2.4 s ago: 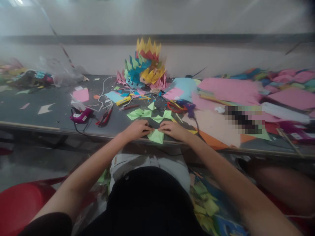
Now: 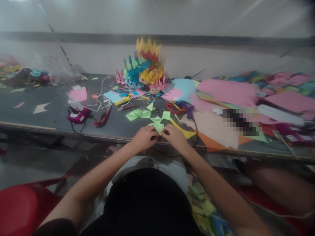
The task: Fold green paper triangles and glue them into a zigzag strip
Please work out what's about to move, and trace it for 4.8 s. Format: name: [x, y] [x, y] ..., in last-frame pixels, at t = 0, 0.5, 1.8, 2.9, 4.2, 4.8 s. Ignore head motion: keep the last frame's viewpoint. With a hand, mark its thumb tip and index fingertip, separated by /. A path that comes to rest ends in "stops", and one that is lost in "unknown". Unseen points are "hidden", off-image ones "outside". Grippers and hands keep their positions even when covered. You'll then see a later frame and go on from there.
light green folded paper: [158, 128] [158, 129] [159, 136] [156, 139] [155, 140] [155, 131]
left hand: [157, 138]/[159, 138] [156, 141]/[160, 138] [153, 126]/[154, 126] [152, 132]/[154, 133] [150, 133]/[153, 132] [149, 130]/[152, 124]
right hand: [162, 131]/[164, 135] [166, 132]/[165, 132] [161, 131]/[157, 131] [160, 134]/[157, 134] [161, 135]/[158, 135] [163, 135]/[161, 132]

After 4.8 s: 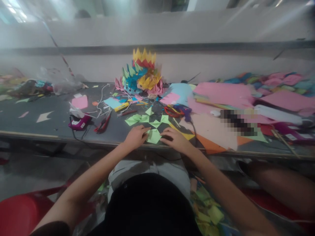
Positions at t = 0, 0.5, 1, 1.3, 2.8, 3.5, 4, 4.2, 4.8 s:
left hand: [147, 134]/[151, 129] [155, 143]/[152, 141] [153, 143]/[153, 144] [152, 142]/[152, 144] [150, 141]/[155, 138] [150, 135]/[151, 137] [150, 148]/[152, 139] stops
right hand: [162, 139]/[159, 136] [160, 139]/[158, 139] [156, 139]/[156, 140] [154, 137]/[155, 138] [158, 137]/[155, 135] [157, 143]/[153, 141] [154, 145]/[152, 142] stops

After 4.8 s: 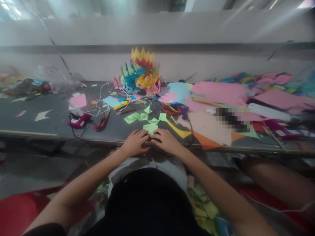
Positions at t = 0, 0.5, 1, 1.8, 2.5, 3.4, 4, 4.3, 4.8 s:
left hand: [149, 146]/[150, 137] [148, 146]/[150, 137] [153, 144]/[152, 138] [147, 127]/[148, 127] [145, 128]/[146, 129] [145, 130]/[142, 132] [143, 130]/[146, 130] [142, 131]/[146, 130] [143, 132]/[142, 132]
right hand: [152, 140]/[150, 139] [151, 140]/[150, 139] [155, 123]/[158, 125] [153, 127]/[150, 128] [154, 128]/[150, 130] [155, 128]/[160, 132] [157, 133]/[155, 134] [154, 133]/[153, 131] [152, 133]/[150, 134]

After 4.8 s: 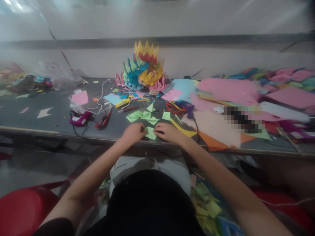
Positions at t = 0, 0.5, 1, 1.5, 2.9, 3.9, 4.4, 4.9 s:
left hand: [145, 132]/[144, 131] [145, 129]/[145, 130] [147, 132]/[146, 135] [148, 134]/[148, 131] [144, 133]/[144, 130] [144, 131]/[144, 132] [140, 133]/[147, 133] [139, 135]/[145, 135]
right hand: [155, 133]/[153, 133] [152, 130]/[148, 129] [152, 129]/[148, 127] [151, 129]/[148, 129] [152, 134]/[153, 130] [154, 131]/[153, 131] [157, 134]/[149, 134] [156, 136]/[148, 137]

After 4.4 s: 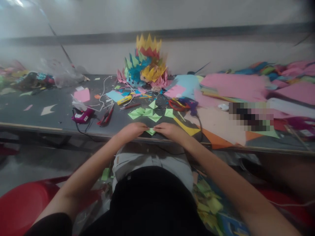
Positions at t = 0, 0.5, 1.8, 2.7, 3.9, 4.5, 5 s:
left hand: [143, 130]/[149, 131] [142, 132]/[148, 132] [146, 144]/[152, 133] [147, 133]/[150, 135] [148, 130]/[147, 131] [148, 139]/[151, 130] [151, 139]/[152, 130]
right hand: [160, 131]/[152, 131] [159, 133]/[150, 134] [162, 135]/[153, 132] [153, 133]/[153, 134] [152, 129]/[154, 131] [153, 129]/[156, 129] [156, 130]/[156, 130]

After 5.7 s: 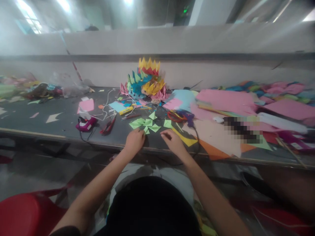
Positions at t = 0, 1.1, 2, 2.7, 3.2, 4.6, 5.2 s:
light green folded paper triangle: [153, 116] [153, 116] [154, 114] [156, 136] [158, 143] [159, 142] [161, 136]
yellow glue tube: [126, 111] [126, 111] [126, 111] [126, 111] [126, 111] [126, 111] [129, 104]
left hand: [143, 135]/[144, 135] [138, 125]/[140, 121] [136, 122]/[138, 120] [155, 139]/[154, 141] [155, 140]/[156, 141] [145, 124]/[145, 123] [130, 108]/[128, 110]
right hand: [163, 135]/[161, 135] [167, 125]/[169, 119] [158, 112]/[156, 114] [159, 138]/[157, 138] [158, 143]/[157, 144] [161, 141]/[161, 137] [165, 136]/[165, 133]

